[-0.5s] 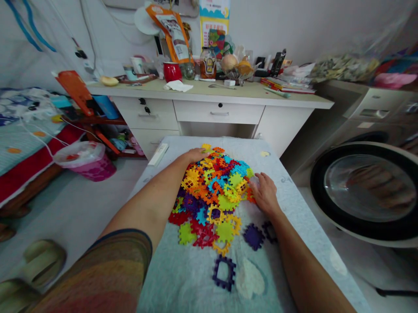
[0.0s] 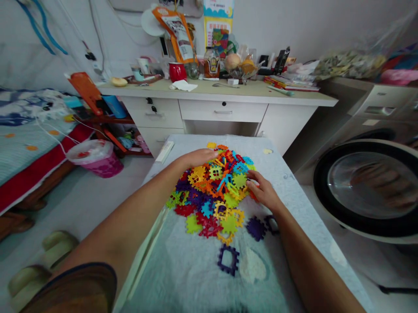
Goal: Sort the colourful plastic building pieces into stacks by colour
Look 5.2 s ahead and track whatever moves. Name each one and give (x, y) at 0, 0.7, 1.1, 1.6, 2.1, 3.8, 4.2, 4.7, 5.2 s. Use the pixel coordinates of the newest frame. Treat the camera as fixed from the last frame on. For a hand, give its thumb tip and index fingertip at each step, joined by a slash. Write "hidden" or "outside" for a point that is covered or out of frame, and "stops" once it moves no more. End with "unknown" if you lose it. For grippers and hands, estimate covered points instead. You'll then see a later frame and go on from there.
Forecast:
pile of colourful plastic building pieces: (213, 190) (212, 186) (212, 186) (210, 188) (214, 189) (212, 196) (213, 198) (217, 194) (215, 195)
purple square frame piece: (227, 259) (227, 259) (234, 247) (183, 170) hidden hidden hidden hidden hidden
dark purple open frame piece: (272, 224) (264, 224) (262, 225) hidden hidden hidden hidden hidden hidden
solid purple square piece: (256, 229) (256, 229) (254, 217) (223, 174) stops
left hand: (219, 153)/(218, 156) (234, 276)/(240, 226) (236, 256)/(229, 251) (189, 173)/(184, 166) (195, 176)/(189, 172) (187, 168)/(185, 166) (187, 166)/(183, 164) (190, 168)/(185, 164) (187, 165)/(185, 164)
right hand: (247, 181)/(246, 172) (254, 231)/(256, 207) (256, 225)/(253, 205) (228, 174)/(233, 157) (233, 176)/(237, 165) unknown

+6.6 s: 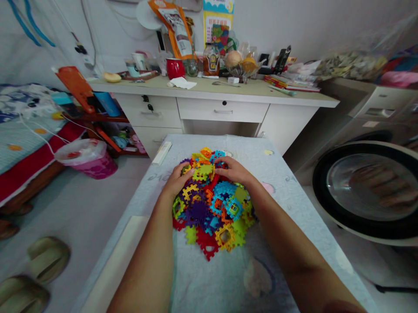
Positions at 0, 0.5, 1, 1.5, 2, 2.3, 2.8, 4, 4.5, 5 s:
purple toothed building piece: hidden hidden (254, 183) (254, 183) (254, 183) (255, 179) (268, 172) (268, 153) stops
left hand: (192, 170)/(190, 165) (185, 167)/(183, 171) (199, 177)/(194, 164) (195, 171)/(198, 164) (188, 169)/(186, 166) (194, 170)/(192, 165) (187, 171)/(183, 170) (193, 171)/(189, 170) stops
right hand: (214, 171)/(213, 166) (212, 222)/(208, 182) (229, 207)/(220, 182) (225, 183)/(226, 167) (259, 181)/(258, 181) (259, 179)/(260, 177) (274, 177)/(271, 174) (266, 155)/(269, 154) stops

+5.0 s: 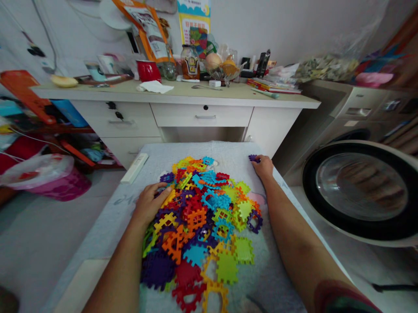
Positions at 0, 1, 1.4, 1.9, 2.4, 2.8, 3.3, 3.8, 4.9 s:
purple toothed building piece: (254, 158) (241, 153) (250, 151) (254, 155) stops
red toothed building piece: (222, 177) (222, 177) (222, 177) (222, 177) (222, 177) (222, 176) (238, 169) (240, 171) (260, 167)
right hand: (253, 162)/(255, 159) (242, 157)/(243, 157) (250, 155)/(249, 154) (254, 159)/(254, 157) (241, 166)/(240, 164) (227, 180)/(223, 179) (244, 166)/(241, 167) (243, 177)/(241, 170) (258, 172)/(264, 167)

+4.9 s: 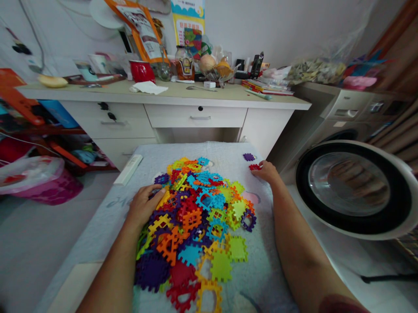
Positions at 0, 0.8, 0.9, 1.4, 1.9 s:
lime green building piece: (238, 187) (238, 187) (239, 188) (238, 168) (240, 173)
right hand: (252, 172)/(259, 167) (241, 185)/(238, 184) (242, 186)/(239, 186) (244, 167)/(240, 166) (243, 177)/(242, 173)

